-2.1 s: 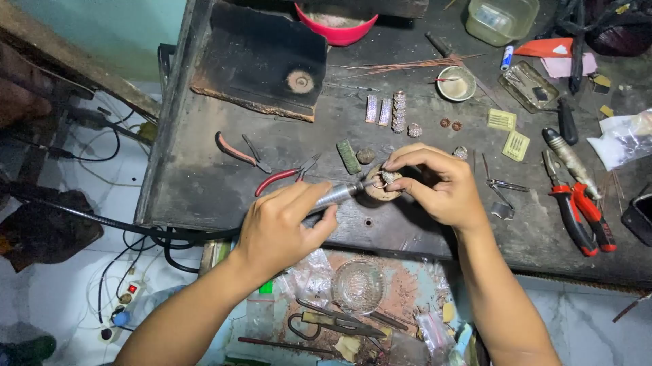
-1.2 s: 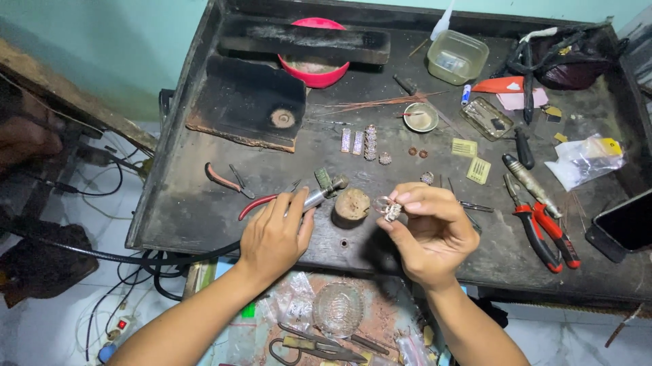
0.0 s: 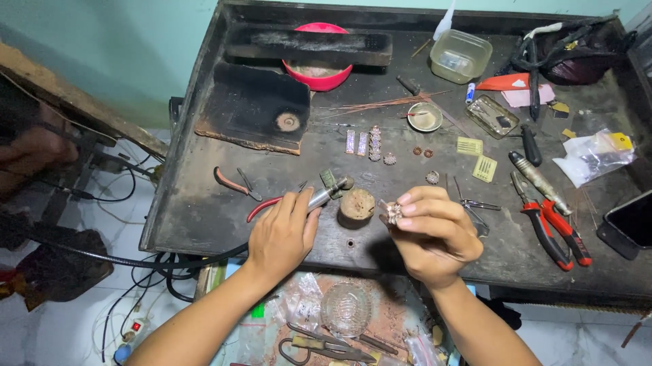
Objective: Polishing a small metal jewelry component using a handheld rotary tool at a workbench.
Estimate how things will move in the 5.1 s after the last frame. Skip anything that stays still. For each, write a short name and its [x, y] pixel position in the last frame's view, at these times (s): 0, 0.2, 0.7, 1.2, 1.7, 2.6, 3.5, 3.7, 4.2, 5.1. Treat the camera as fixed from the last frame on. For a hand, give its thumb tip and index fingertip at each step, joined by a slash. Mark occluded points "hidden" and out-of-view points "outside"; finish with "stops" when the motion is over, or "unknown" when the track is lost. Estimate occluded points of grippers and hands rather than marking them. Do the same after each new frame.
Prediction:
silver rotary tool handpiece: [318, 198] [318, 198] [318, 198] [320, 197] [320, 196] [326, 212] [335, 231] [334, 227] [334, 231] [335, 234]
small ornate metal jewelry piece: [392, 211] [391, 208] [395, 219] [396, 210] [389, 205] [378, 225] [371, 227] stops
left hand: [317, 210]/[311, 190] [317, 210]/[311, 189] [318, 211]/[311, 190] [319, 209]/[312, 189] [320, 209]/[312, 188] [324, 225]/[323, 200] [333, 241]/[332, 223] [330, 239]/[330, 220] [331, 241]/[331, 224] [333, 243]/[333, 227]
right hand: [382, 216]/[400, 227] [382, 217]/[404, 213] [388, 228]/[411, 227] [395, 217]/[421, 213] [390, 213]/[420, 214] [374, 229]/[384, 221] [365, 231]/[372, 225] stops

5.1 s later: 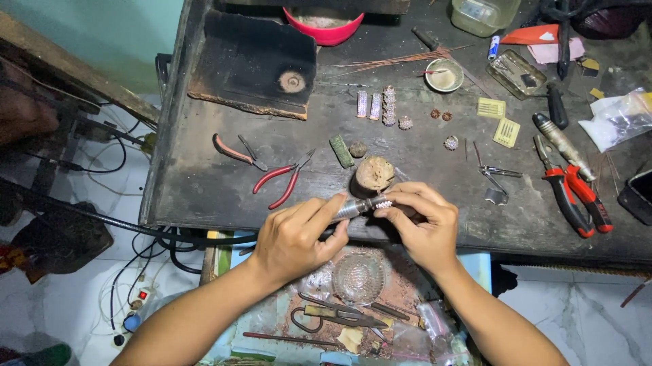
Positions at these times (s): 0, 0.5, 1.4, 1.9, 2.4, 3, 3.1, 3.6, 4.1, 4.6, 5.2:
left hand: [343, 220]/[343, 203] [337, 210]/[335, 192] [339, 213]/[333, 191] [344, 222]/[338, 203] stops

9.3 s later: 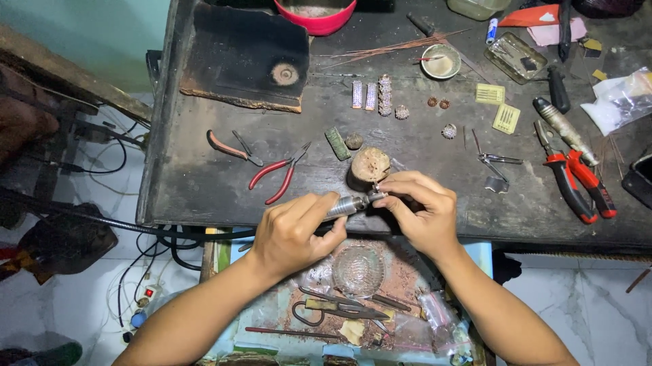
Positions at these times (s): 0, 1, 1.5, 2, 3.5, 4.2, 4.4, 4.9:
silver rotary tool handpiece: [342, 206] [340, 205] [339, 204] [327, 195] [334, 200] [338, 206] [332, 199] [327, 194]
left hand: [343, 215]/[338, 199] [343, 215]/[338, 199] [339, 213]/[335, 199] [331, 202]/[325, 187] [335, 208]/[329, 194] [340, 214]/[335, 200] [335, 207]/[329, 194] [331, 203]/[325, 190]

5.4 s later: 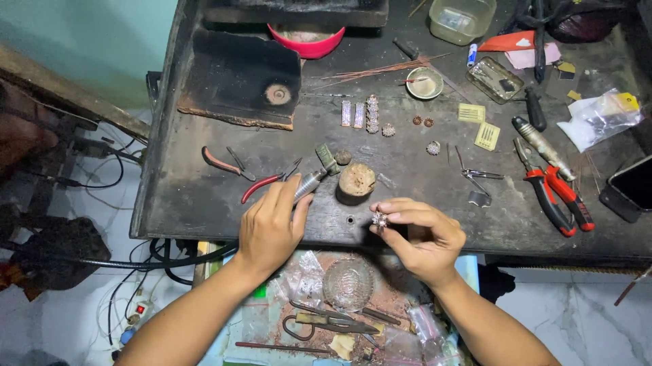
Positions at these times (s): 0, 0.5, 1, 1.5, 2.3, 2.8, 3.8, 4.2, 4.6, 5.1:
silver rotary tool handpiece: [305, 186] [306, 187] [304, 184] [319, 217] [327, 224] stops
small ornate metal jewelry piece: [379, 220] [380, 226] [376, 210] [370, 205] [364, 210] [364, 209] [366, 209] [364, 210] stops
left hand: [309, 196]/[300, 178] [311, 199]/[300, 179] [310, 197]/[299, 178] [326, 228]/[320, 208] [331, 234]/[327, 214] [329, 230]/[324, 214] stops
right hand: [376, 226]/[389, 220] [378, 230]/[395, 224] [371, 216]/[384, 201] [366, 212]/[376, 200] [361, 217]/[370, 206] [361, 215]/[369, 206] [368, 213]/[373, 205] [364, 215]/[370, 207] [363, 215]/[369, 209] [359, 215]/[366, 210]

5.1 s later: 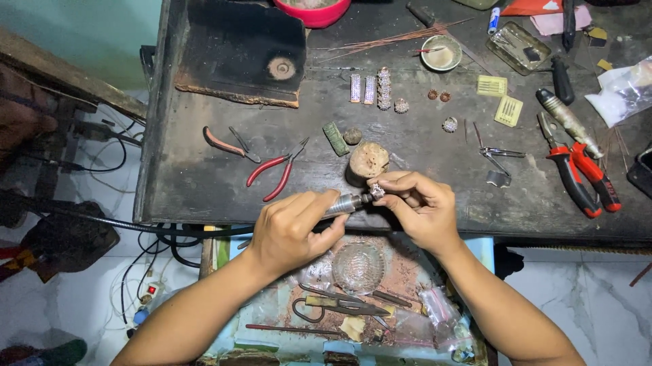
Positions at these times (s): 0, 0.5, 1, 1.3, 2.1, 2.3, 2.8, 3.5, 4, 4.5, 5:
silver rotary tool handpiece: [341, 204] [341, 204] [326, 198] [335, 206] [341, 205] [340, 205] [339, 205] [336, 201] [338, 202] stops
left hand: [343, 213]/[337, 199] [343, 213]/[335, 199] [334, 207]/[324, 193] [343, 213]/[333, 198] [348, 214]/[339, 200] [345, 212]/[338, 199] [345, 213]/[336, 200] [342, 209]/[334, 196] [343, 209]/[337, 197] [344, 210]/[336, 199] [345, 214]/[335, 202]
right hand: [375, 194]/[383, 189] [379, 195]/[385, 190] [393, 186]/[396, 176] [395, 191]/[402, 181] [383, 197]/[397, 185] [382, 198]/[396, 186] stops

